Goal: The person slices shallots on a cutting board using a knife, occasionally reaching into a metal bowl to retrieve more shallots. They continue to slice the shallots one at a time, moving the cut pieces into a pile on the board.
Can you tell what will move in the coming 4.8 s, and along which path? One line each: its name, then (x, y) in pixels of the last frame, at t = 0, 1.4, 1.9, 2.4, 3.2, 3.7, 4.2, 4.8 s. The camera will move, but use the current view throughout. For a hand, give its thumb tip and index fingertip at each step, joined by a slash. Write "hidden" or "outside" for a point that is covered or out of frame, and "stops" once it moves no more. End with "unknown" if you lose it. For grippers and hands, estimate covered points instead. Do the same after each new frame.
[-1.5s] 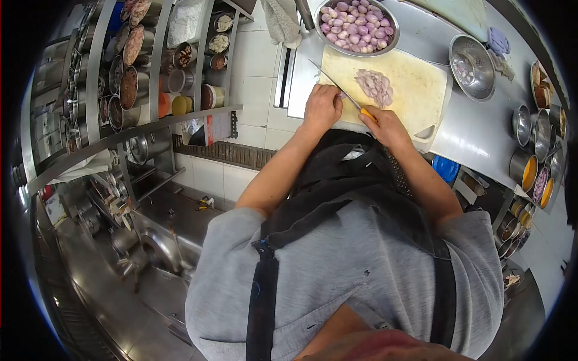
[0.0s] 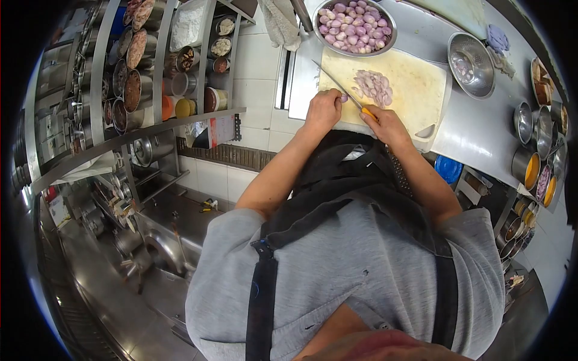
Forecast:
yellow-handled knife: (346, 92) (341, 88) (340, 89) (336, 86) (336, 85) (350, 103) (376, 92) (363, 90)
left hand: (338, 95)/(338, 92) (339, 96)/(340, 95) (340, 96)/(339, 95) (339, 96)/(339, 95) (340, 96)/(340, 94) (351, 29)/(351, 21) (371, 19)/(369, 9) (334, 93)/(336, 85)
right hand: (362, 113)/(364, 106) (359, 110)/(361, 103) (357, 111)/(359, 104) (353, 108)/(354, 103) (352, 104)/(354, 100) (362, 118)/(361, 111) (391, 114)/(390, 111) (382, 116)/(382, 113)

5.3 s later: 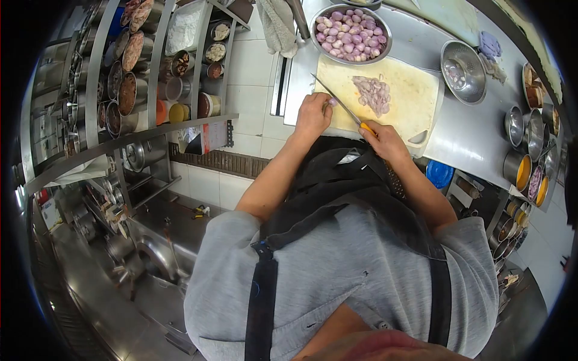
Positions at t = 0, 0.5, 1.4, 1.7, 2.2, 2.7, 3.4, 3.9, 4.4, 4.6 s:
yellow-handled knife: (344, 106) (343, 107) (344, 97) (336, 93) (336, 97) (333, 94) (339, 94) (339, 97) (336, 94) (334, 95)
right hand: (361, 128)/(364, 122) (362, 129)/(363, 128) (362, 117)/(364, 114) (353, 112)/(354, 108) (355, 116)/(356, 110) (351, 113)/(351, 107) (357, 113)/(358, 110) (355, 117)/(356, 111) stops

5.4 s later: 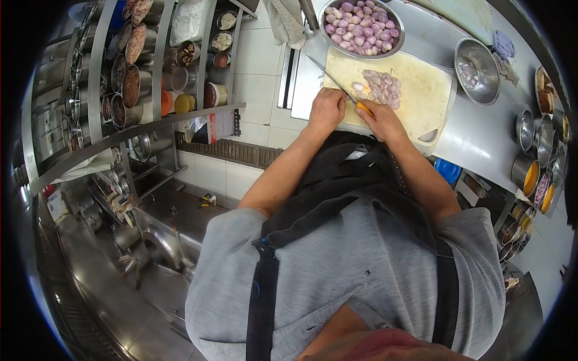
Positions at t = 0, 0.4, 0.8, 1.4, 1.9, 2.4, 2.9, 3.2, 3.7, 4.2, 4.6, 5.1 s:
yellow-handled knife: (340, 87) (342, 87) (343, 88) (359, 111) (364, 89) (351, 95) (342, 87) (340, 86) (343, 91) (339, 89) (353, 92) (348, 90)
pale shallot half: (358, 86) (358, 86) (358, 86) (362, 84) (346, 94) (346, 98) (346, 98) (346, 98) (347, 98) (346, 98) (347, 94) (350, 98)
right hand: (358, 108)/(359, 102) (359, 108)/(360, 102) (361, 108)/(362, 104) (363, 116)/(363, 110) (380, 115)/(382, 107) (368, 117)/(369, 111) (360, 108)/(361, 103) (358, 108)/(359, 101) (361, 111)/(362, 104) (357, 111)/(358, 105) (371, 114)/(372, 107) (366, 113)/(367, 107)

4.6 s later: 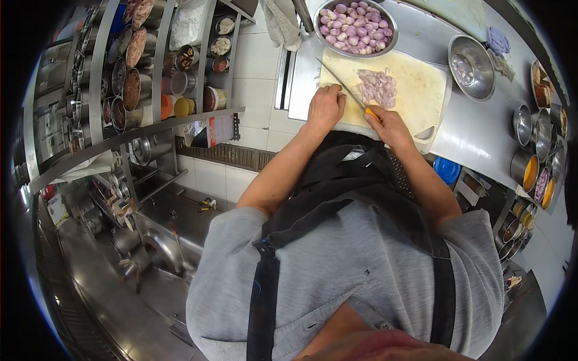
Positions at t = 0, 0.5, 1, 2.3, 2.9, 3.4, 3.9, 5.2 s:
yellow-handled knife: (349, 91) (344, 89) (338, 86) (337, 88) (338, 84) (342, 99) (374, 98) (350, 103)
left hand: (340, 94)/(341, 90) (340, 96)/(341, 95) (339, 97)/(340, 96) (340, 98)/(340, 97) (340, 97)/(341, 93) (389, 342)/(414, 331) (381, 45)/(385, 44) (332, 103)/(332, 96)
right hand: (367, 112)/(368, 106) (361, 111)/(363, 106) (356, 107)/(357, 101) (358, 108)/(359, 103) (356, 105)/(358, 101) (361, 118)/(363, 113) (386, 120)/(387, 114) (366, 126)/(369, 121)

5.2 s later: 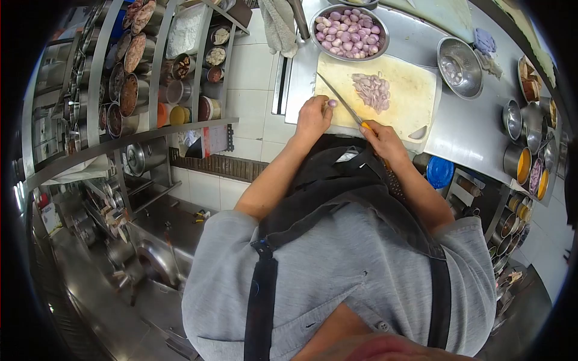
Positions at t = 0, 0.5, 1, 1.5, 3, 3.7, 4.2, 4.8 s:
yellow-handled knife: (346, 106) (349, 107) (345, 106) (335, 96) (336, 98) (333, 96) (338, 97) (335, 93)
right hand: (362, 127)/(364, 122) (366, 129)/(368, 126) (364, 126)/(365, 126) (352, 114)/(353, 112) (355, 115)/(356, 112) (352, 113)/(352, 107) (355, 117)/(356, 110) (351, 113)/(352, 107)

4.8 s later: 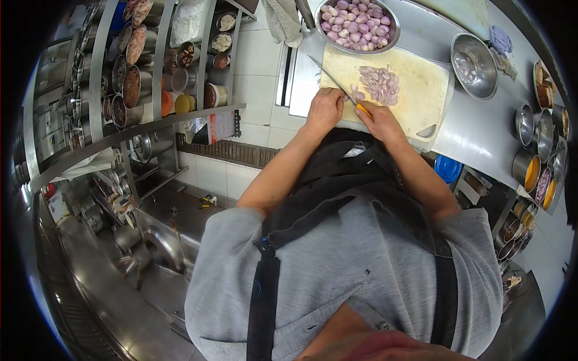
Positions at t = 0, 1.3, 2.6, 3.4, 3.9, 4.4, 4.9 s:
yellow-handled knife: (340, 87) (339, 87) (363, 80) (353, 93) stops
left hand: (340, 96)/(342, 94) (341, 96)/(341, 95) (362, 97)/(358, 91) (348, 99)/(343, 95) (338, 86)/(338, 79) (343, 90)/(339, 84) (346, 95)/(344, 89)
right hand: (357, 108)/(359, 101) (356, 108)/(356, 104) (379, 100)/(381, 91) (368, 117)/(368, 110) (375, 112)/(377, 105) stops

